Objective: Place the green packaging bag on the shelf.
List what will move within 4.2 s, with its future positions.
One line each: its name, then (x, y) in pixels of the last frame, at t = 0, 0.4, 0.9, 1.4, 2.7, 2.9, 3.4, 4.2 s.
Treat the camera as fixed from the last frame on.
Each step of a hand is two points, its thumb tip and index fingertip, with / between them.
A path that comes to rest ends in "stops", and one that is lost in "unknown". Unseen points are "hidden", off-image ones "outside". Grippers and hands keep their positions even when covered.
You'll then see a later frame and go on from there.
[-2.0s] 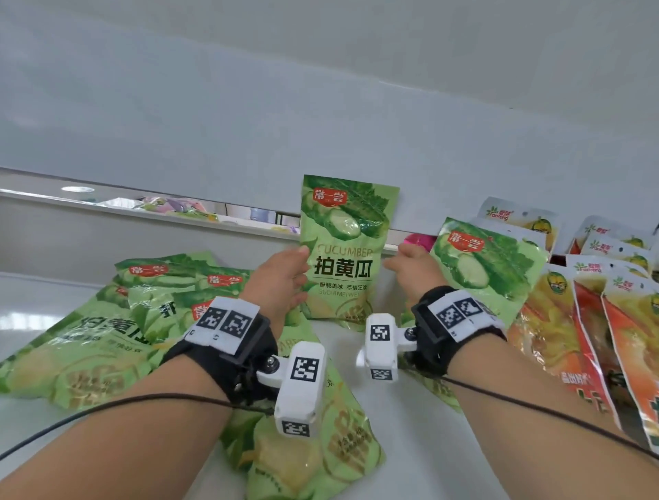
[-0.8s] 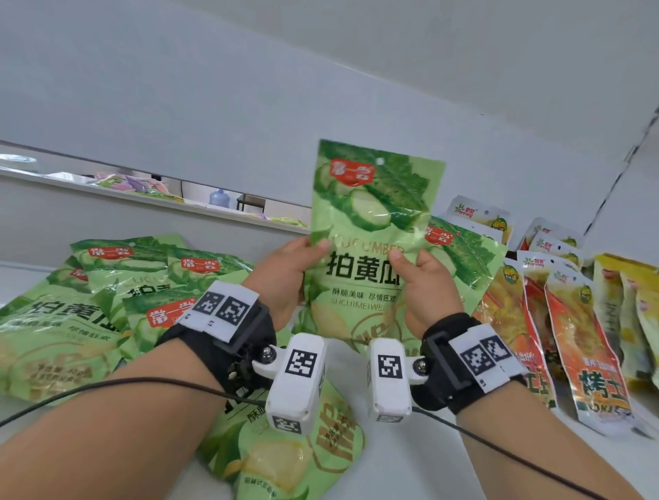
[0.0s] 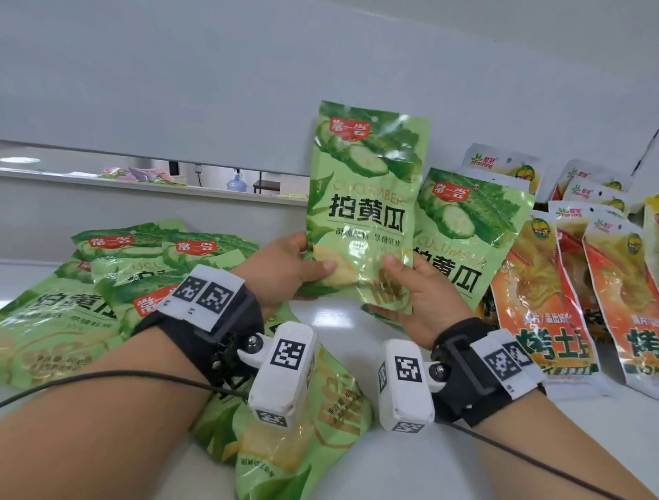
green cucumber snack bag: (366, 204) (352, 205) (339, 194) (410, 207) (383, 242) (382, 240) (401, 234) (387, 256)
green cucumber snack bag: (266, 397) (266, 397) (266, 397) (266, 397) (266, 397) (266, 397) (266, 397) (276, 373)
left hand: (334, 266)/(337, 248) (329, 252)/(329, 242) (322, 244)/(321, 228) (322, 217)/(342, 228) (351, 218)/(358, 220) (345, 181)/(354, 188) (366, 138)/(417, 178) (228, 280)/(213, 270)
right hand: (379, 262)/(374, 250) (361, 298)/(366, 255) (363, 290)/(376, 249) (354, 284)/(353, 259) (422, 221)/(424, 206) (412, 220)/(435, 213) (381, 241)/(396, 194) (396, 288)/(407, 271)

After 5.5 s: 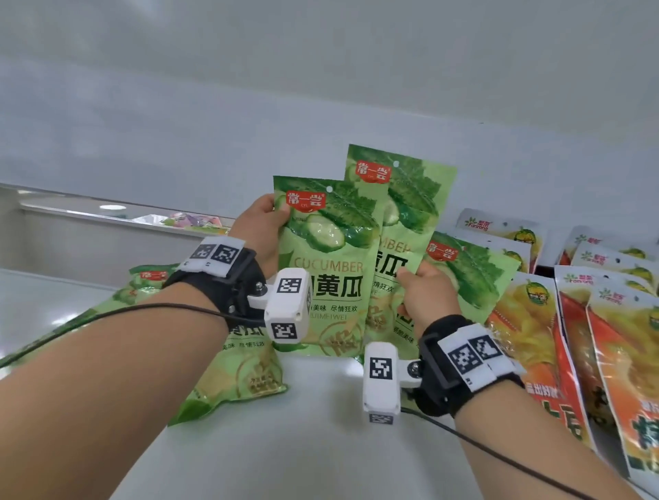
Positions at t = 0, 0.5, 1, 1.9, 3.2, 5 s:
green cucumber snack bag: (404, 242) (366, 238) hidden hidden hidden hidden
green cucumber snack bag: (324, 268) (309, 271) (300, 271) (301, 272) (301, 272) hidden
green cucumber snack bag: (468, 289) (468, 289) (468, 289) (434, 314) (328, 253) hidden
green cucumber snack bag: (229, 361) (229, 361) (229, 361) (217, 337) (280, 302) (284, 312)
bunch of green cucumber snack bags: (118, 306) (118, 306) (118, 306) (118, 306) (118, 306) (134, 324)
left hand: (284, 211)/(294, 205) (283, 236)/(283, 226) (277, 267)/(268, 243) (199, 303)/(167, 288) (246, 288)/(248, 286) (50, 335)/(65, 333)
right hand: (398, 267)/(390, 273) (343, 275)/(331, 271) (348, 279)/(344, 270) (458, 312)/(474, 306) (335, 273)/(324, 271) (166, 329)/(180, 319)

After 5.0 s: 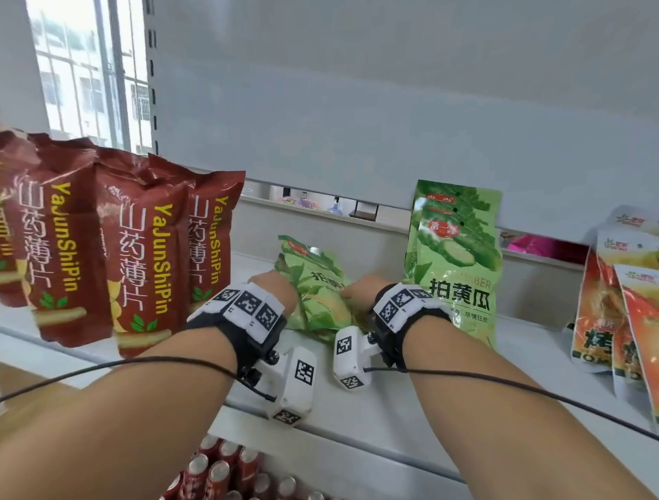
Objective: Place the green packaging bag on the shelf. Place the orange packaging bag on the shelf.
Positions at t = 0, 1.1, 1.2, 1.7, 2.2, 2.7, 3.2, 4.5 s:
bunch of green cucumber snack bags: (314, 289) (447, 252) (466, 269) (452, 316) (440, 319) (429, 312) (443, 311) (462, 313)
orange roasted potato snack bag: (644, 330) (644, 330) (644, 330) (644, 330) (644, 330) (644, 330) (644, 330) (658, 352)
left hand: (275, 291)/(274, 291) (393, 314)/(395, 285) (414, 323)/(418, 295) (481, 339)/(421, 319) (431, 335)/(426, 299) (421, 320)/(410, 282) (448, 268)/(440, 231) outside
right hand: (352, 295)/(350, 288) (489, 293)/(476, 278) (506, 309)/(493, 297) (486, 342)/(486, 339) (466, 334)/(468, 300) (449, 325)/(462, 292) (513, 309)/(529, 298) outside

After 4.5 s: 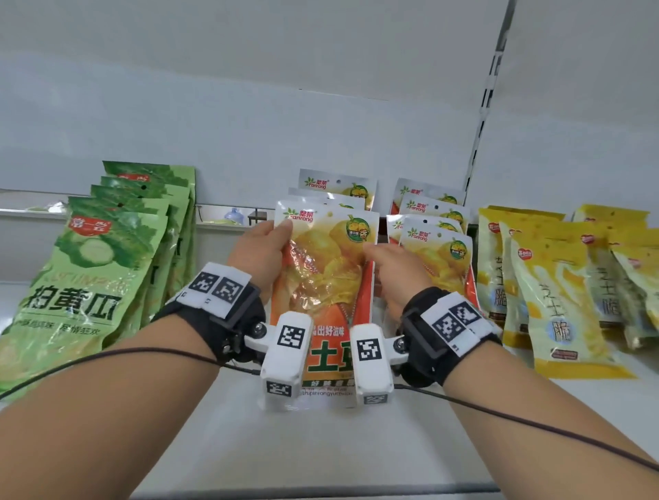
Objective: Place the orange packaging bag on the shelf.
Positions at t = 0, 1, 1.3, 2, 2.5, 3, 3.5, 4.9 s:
orange roasted potato snack bag: (322, 299) (295, 285) (278, 286) (276, 258) (288, 256) (273, 253) (270, 243) (301, 249)
left hand: (283, 217)/(291, 235) (258, 241)/(272, 252) (245, 262)/(257, 271) (247, 269)/(254, 277) (255, 275)/(264, 287) (249, 264)/(258, 280) (240, 261)/(250, 273) (265, 278)/(260, 254)
right hand: (360, 242)/(357, 249) (331, 259)/(321, 256) (317, 273)/(315, 274) (305, 292)/(301, 299) (324, 276)/(322, 277) (291, 317)/(292, 289) (317, 279)/(303, 286) (303, 285)/(293, 263)

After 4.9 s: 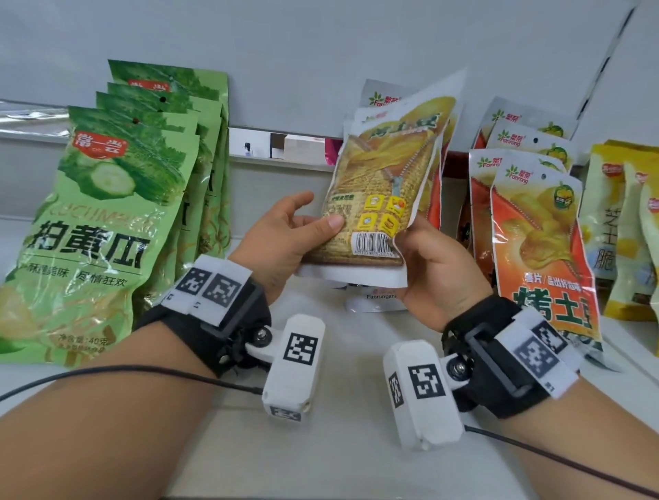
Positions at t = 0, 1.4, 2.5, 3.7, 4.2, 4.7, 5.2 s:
orange roasted potato snack bag: (383, 186) (393, 207) (408, 215) (356, 240) (342, 289) (304, 247) (304, 247)
orange roasted potato snack bag: (432, 206) (432, 206) (432, 206) (432, 206) (401, 214) (433, 226) (434, 202)
left hand: (336, 223)/(316, 193) (342, 238)/(348, 211) (313, 146)/(330, 165) (313, 243)/(284, 242) (320, 231)/(275, 198) (397, 149)/(365, 158) (382, 157)/(400, 163)
right hand: (381, 234)/(363, 206) (401, 218)/(397, 201) (422, 184)/(409, 188) (411, 189)/(423, 171) (424, 234)/(434, 220) (475, 196)/(476, 207) (453, 207)/(460, 211)

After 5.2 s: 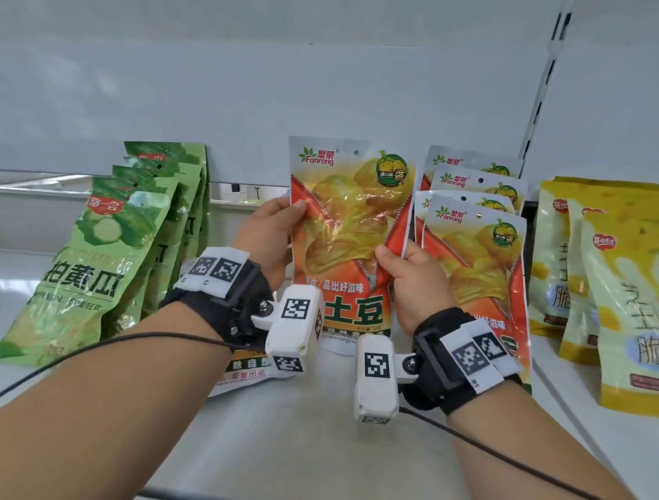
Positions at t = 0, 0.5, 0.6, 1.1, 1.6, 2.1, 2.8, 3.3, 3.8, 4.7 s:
orange roasted potato snack bag: (348, 242) (339, 235) (346, 233) (328, 232) (334, 221) (346, 218) (359, 219) (346, 232) (349, 239) (336, 236)
left hand: (303, 206)/(311, 211) (304, 241)/(314, 257) (302, 244)/(316, 259) (286, 244)/(303, 253) (305, 252)/(315, 250) (296, 238)/(326, 247) (320, 273)/(321, 253) (316, 267)/(322, 259) (303, 210)/(317, 211) (266, 177)/(321, 202)
right hand: (372, 247)/(371, 251) (367, 260)/(365, 265) (375, 257)/(373, 261) (352, 258)/(356, 260) (339, 296)/(347, 262) (336, 261)/(350, 250) (373, 251)/(368, 251) (370, 248)/(360, 251) (394, 215)/(361, 222) (317, 260)/(341, 231)

